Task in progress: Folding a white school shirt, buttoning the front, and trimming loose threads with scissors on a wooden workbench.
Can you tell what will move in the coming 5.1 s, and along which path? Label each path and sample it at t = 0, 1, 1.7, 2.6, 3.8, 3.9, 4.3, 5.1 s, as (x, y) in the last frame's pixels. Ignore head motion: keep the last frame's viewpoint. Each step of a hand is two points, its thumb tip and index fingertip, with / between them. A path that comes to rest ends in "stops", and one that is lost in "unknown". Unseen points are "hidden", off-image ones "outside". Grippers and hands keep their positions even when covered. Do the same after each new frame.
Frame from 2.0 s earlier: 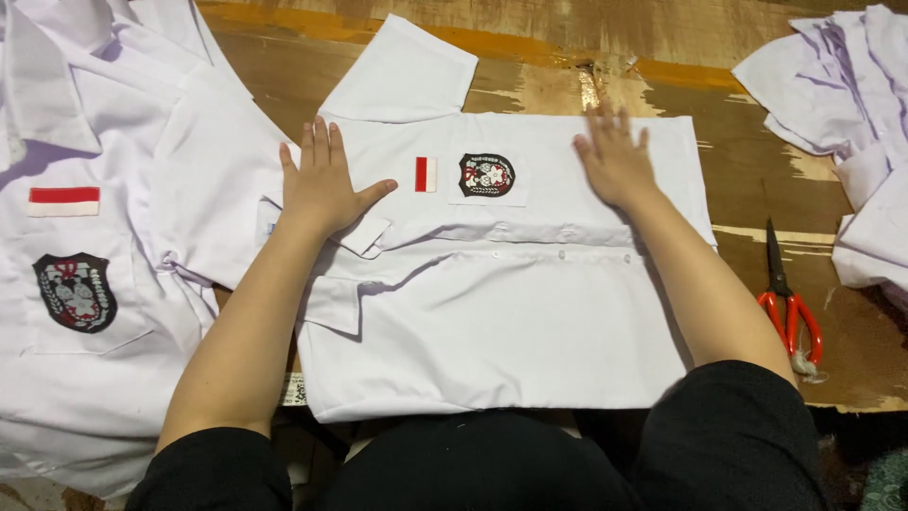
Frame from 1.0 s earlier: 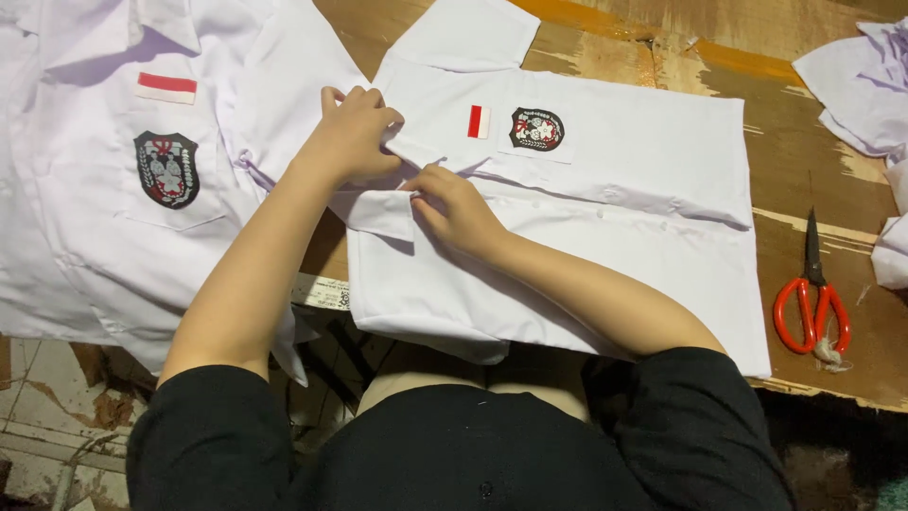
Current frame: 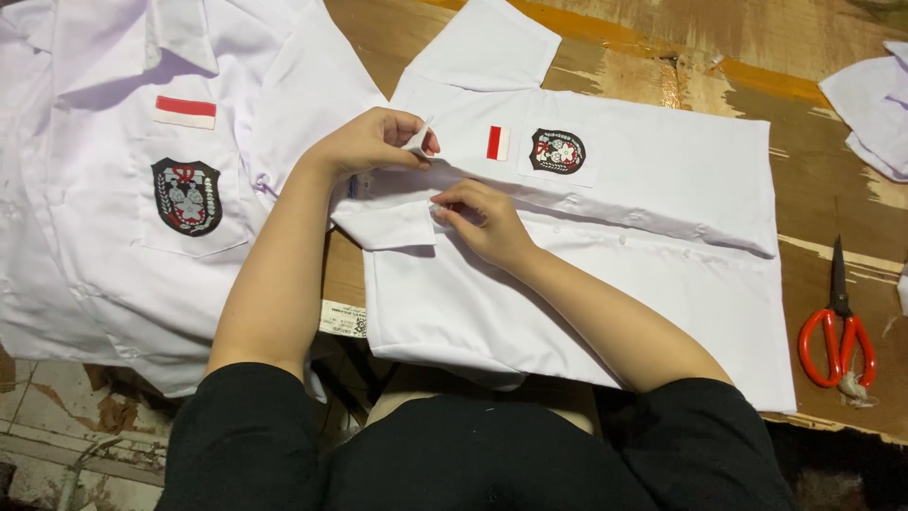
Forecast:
left hand: (432, 172)/(438, 152) (426, 194)/(438, 184) (433, 203)/(439, 193) (432, 205)/(435, 193) (435, 186)/(434, 185) (432, 184)/(434, 186) (414, 177)/(424, 177) (428, 188)/(435, 190)
right hand: (439, 212)/(434, 201) (443, 203)/(448, 199) (447, 203)/(455, 202) (451, 196)/(457, 199) (442, 189)/(435, 190) (441, 190)/(435, 191) (435, 196)/(433, 193) (443, 202)/(446, 206)

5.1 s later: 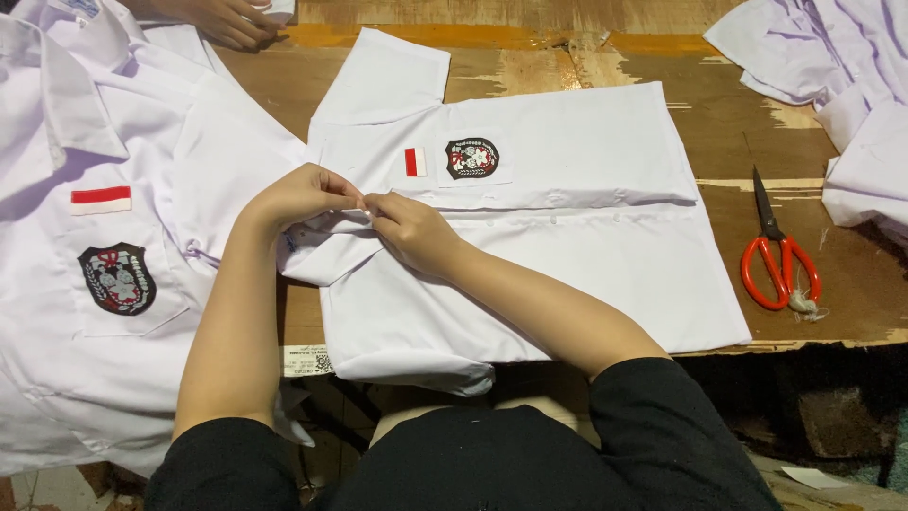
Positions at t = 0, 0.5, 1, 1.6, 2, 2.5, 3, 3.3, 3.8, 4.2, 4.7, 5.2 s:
left hand: (355, 212)/(364, 213) (392, 238)/(372, 178) (354, 228)/(364, 198) (367, 245)/(366, 207) (418, 200)/(427, 180) (433, 208)/(434, 199) (430, 206)/(435, 205) (425, 199)/(430, 198) (432, 209)/(438, 203) (433, 211)/(438, 203) (435, 213)/(441, 205) (433, 226)/(439, 212)
right hand: (370, 221)/(374, 224) (432, 232)/(434, 221) (434, 230)/(430, 219) (431, 229)/(430, 220) (432, 227)/(433, 213) (438, 229)/(434, 218) (435, 231)/(438, 215) (434, 232)/(438, 221) (439, 226)/(441, 222) (437, 219)/(441, 218) (438, 218)/(441, 222) (439, 216)/(449, 211)

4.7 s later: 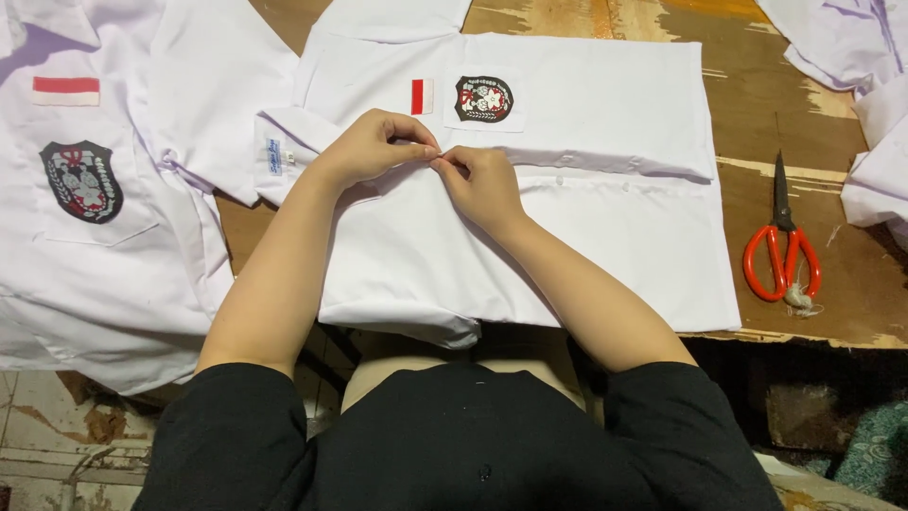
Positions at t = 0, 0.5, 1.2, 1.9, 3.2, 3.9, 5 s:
left hand: (434, 157)/(442, 149) (431, 171)/(439, 156) (428, 167)/(428, 156) (427, 170)/(428, 160) (395, 166)/(391, 113) (388, 163)/(376, 123) (509, 156)/(507, 152)
right hand: (437, 162)/(440, 168) (439, 161)/(449, 156) (440, 159)/(448, 165) (439, 159)/(442, 160) (564, 174)/(593, 184) (640, 163)/(664, 197) (503, 183)/(512, 175)

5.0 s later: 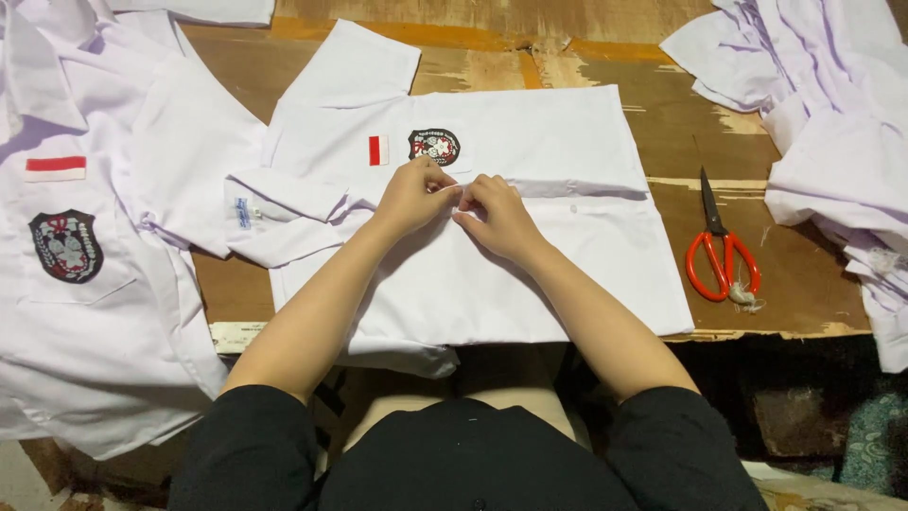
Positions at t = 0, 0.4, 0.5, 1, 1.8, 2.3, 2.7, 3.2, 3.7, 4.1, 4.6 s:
left hand: (459, 195)/(457, 191) (453, 201)/(456, 195) (449, 206)/(449, 200) (446, 198)/(451, 196) (449, 198)/(453, 193) (449, 198)/(454, 194) (449, 198)/(455, 194) (450, 213)/(456, 206) (448, 215)/(451, 206) (447, 216)/(449, 210) (454, 227)/(453, 192)

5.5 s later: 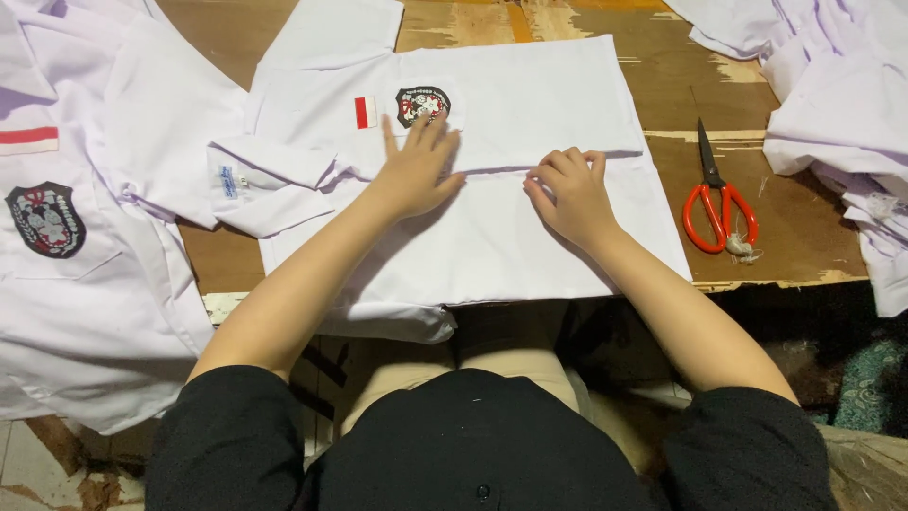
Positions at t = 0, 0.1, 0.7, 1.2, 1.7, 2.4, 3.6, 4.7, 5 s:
left hand: (465, 177)/(460, 137) (490, 183)/(493, 157) (502, 155)/(503, 152) (503, 155)/(503, 154) (502, 153)/(503, 152) (502, 153)/(503, 152) (503, 153)/(504, 150) (503, 159)/(508, 157) (504, 166)/(507, 162)
right hand: (527, 181)/(532, 179) (517, 178)/(520, 175) (508, 176)/(509, 167) (509, 174)/(503, 162) (505, 181)/(497, 168) (507, 182)/(501, 170) (509, 174)/(510, 163) (509, 168)/(515, 167) (509, 164)/(516, 156)

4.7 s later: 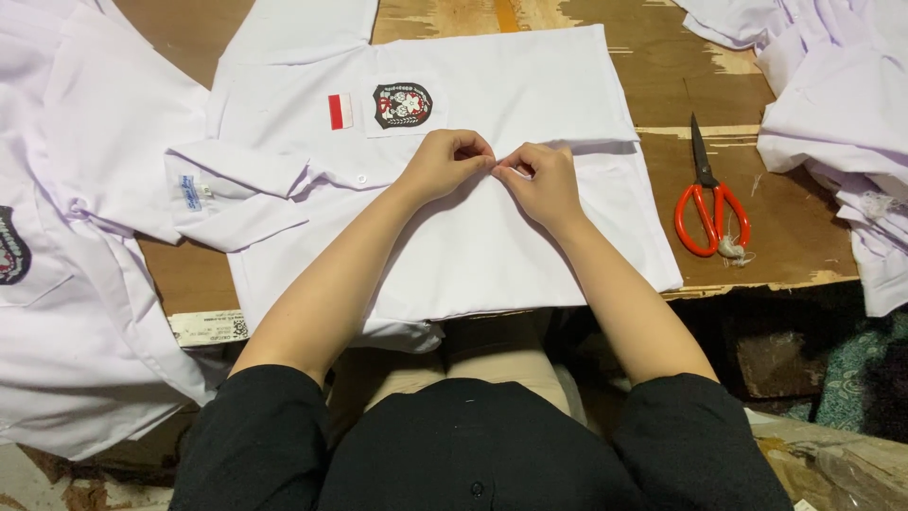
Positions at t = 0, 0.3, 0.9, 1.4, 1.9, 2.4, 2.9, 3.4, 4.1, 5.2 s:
left hand: (490, 162)/(495, 160) (491, 170)/(495, 165) (486, 172)/(490, 162) (487, 171)/(491, 162) (486, 168)/(491, 163) (487, 171)/(491, 163) (487, 167)/(491, 164) (476, 138)/(470, 128) (479, 178)/(448, 107) (541, 168)/(543, 156)
right hand: (497, 172)/(502, 170) (496, 168)/(503, 161) (497, 166)/(501, 167) (497, 167)/(503, 168) (495, 167)/(497, 164) (497, 163)/(498, 166) (498, 158)/(497, 162) (507, 173)/(513, 154) (608, 163)/(626, 166) (565, 172)/(563, 160)

